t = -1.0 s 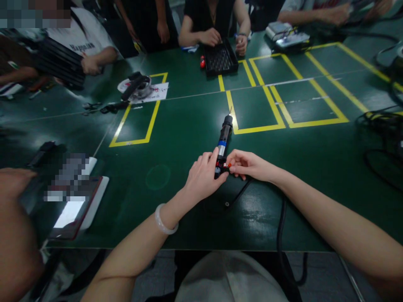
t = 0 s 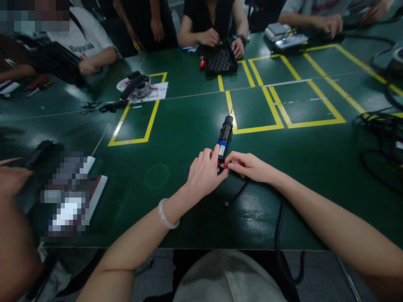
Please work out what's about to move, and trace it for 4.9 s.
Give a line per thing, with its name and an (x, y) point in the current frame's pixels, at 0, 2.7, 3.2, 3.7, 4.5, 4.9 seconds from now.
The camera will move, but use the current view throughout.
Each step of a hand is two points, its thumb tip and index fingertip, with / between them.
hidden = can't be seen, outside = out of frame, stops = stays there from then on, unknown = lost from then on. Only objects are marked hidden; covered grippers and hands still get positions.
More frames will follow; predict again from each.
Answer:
black and blue corded electric screwdriver: (223, 144) (120, 136) (120, 136) (120, 136) (151, 144) (189, 146)
right hand: (228, 166)/(227, 167) (234, 155)/(235, 158) (233, 155)/(235, 158) (232, 154)/(234, 158) stops

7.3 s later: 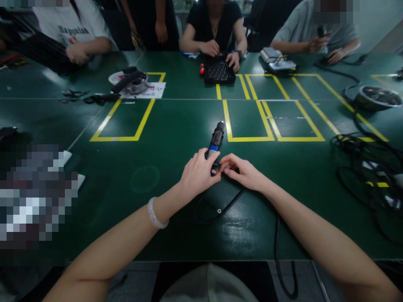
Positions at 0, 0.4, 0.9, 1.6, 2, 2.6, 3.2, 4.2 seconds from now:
black and blue corded electric screwdriver: (214, 148) (178, 139) (121, 126) (113, 123) (126, 128) (204, 143) (218, 146) (218, 146)
left hand: (218, 172)/(219, 153) (183, 161)/(182, 143) (132, 140)/(123, 129) (130, 136)/(116, 129) (135, 140)/(128, 133) (211, 164)/(208, 150) (219, 176)/(220, 155) (216, 173)/(217, 152)
right hand: (226, 171)/(221, 165) (235, 157)/(232, 158) (233, 157)/(231, 159) (232, 158)/(230, 160) (232, 158)/(230, 160) (228, 163)/(224, 164) (220, 166)/(221, 167) (222, 171)/(222, 167)

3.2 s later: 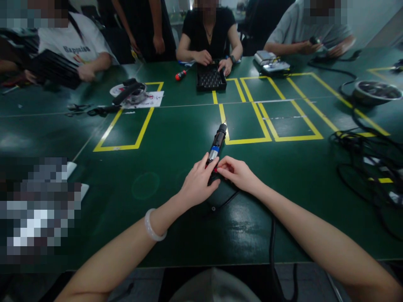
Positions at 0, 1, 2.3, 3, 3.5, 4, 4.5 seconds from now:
black and blue corded electric screwdriver: (215, 149) (215, 150) (206, 149) (129, 136) (119, 134) (117, 134) (128, 137)
left hand: (218, 179)/(218, 158) (214, 177)/(215, 155) (210, 169)/(208, 150) (140, 147)/(130, 137) (135, 145)/(119, 137) (118, 141)/(110, 150) (129, 147)/(123, 152)
right hand: (217, 170)/(219, 170) (220, 174)/(219, 170) (228, 165)/(224, 165) (228, 166)/(224, 167) (226, 168)/(223, 169) stops

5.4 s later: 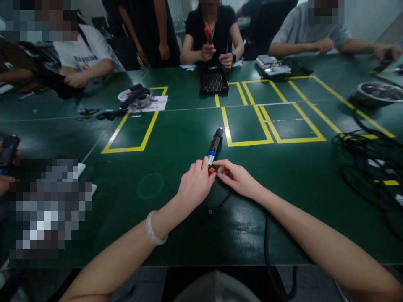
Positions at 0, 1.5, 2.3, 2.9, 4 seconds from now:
black and blue corded electric screwdriver: (212, 154) (217, 155) (218, 155) (218, 155) (149, 142)
left hand: (213, 174)/(208, 158) (217, 183)/(214, 159) (219, 183)/(215, 159) (222, 179)/(214, 158) (154, 158)/(144, 146)
right hand: (220, 175)/(212, 166) (221, 180)/(222, 180) (220, 180)/(221, 178) (219, 180)/(219, 178) (227, 169)/(225, 170)

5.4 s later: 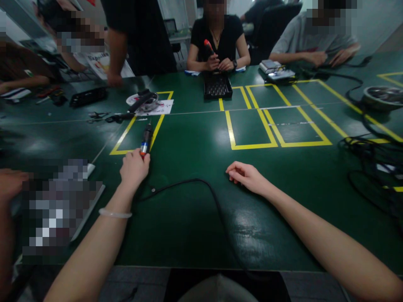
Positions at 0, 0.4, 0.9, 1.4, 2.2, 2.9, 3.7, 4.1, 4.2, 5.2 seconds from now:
black and blue corded electric screwdriver: (145, 143) (189, 153) (217, 157) (218, 158) (218, 158) (218, 158) (201, 156) (157, 145) (149, 142) (130, 139)
left hand: (150, 154)/(140, 151) (191, 168)/(185, 158) (218, 178)/(215, 160) (221, 186)/(216, 161) (220, 185)/(215, 161) (224, 183)/(216, 161) (203, 178)/(198, 157) (163, 161)/(154, 147) (155, 157)/(146, 146) (134, 145)/(126, 145)
right hand: (229, 173)/(228, 174) (228, 173)/(225, 174) (220, 181)/(213, 175) (223, 172)/(228, 177) (221, 183)/(221, 178) (223, 181)/(223, 181) (234, 167)/(233, 167) (233, 169)/(232, 170) (232, 169)/(232, 171) (231, 172)/(231, 173)

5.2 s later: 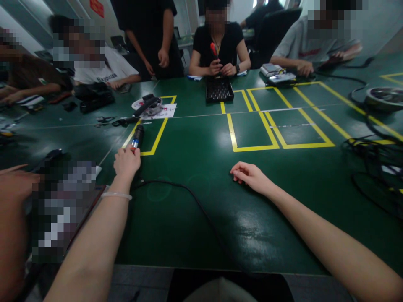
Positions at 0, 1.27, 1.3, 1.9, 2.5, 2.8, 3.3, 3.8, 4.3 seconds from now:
black and blue corded electric screwdriver: (135, 142) (220, 159) (222, 159) (228, 162) stops
left hand: (139, 148)/(131, 147) (219, 178)/(216, 162) (221, 179)/(218, 162) (227, 190)/(223, 165) (226, 189)/(222, 166) (226, 189)/(222, 166) (228, 189)/(223, 166) (232, 189)/(224, 165) (229, 185)/(223, 163)
right hand: (232, 173)/(232, 175) (226, 180)/(220, 174) (225, 181)/(219, 174) (227, 173)/(232, 177) (229, 187)/(227, 185) (230, 186)/(226, 189) (230, 186)/(228, 187) (231, 186)/(228, 187) (237, 174)/(230, 174)

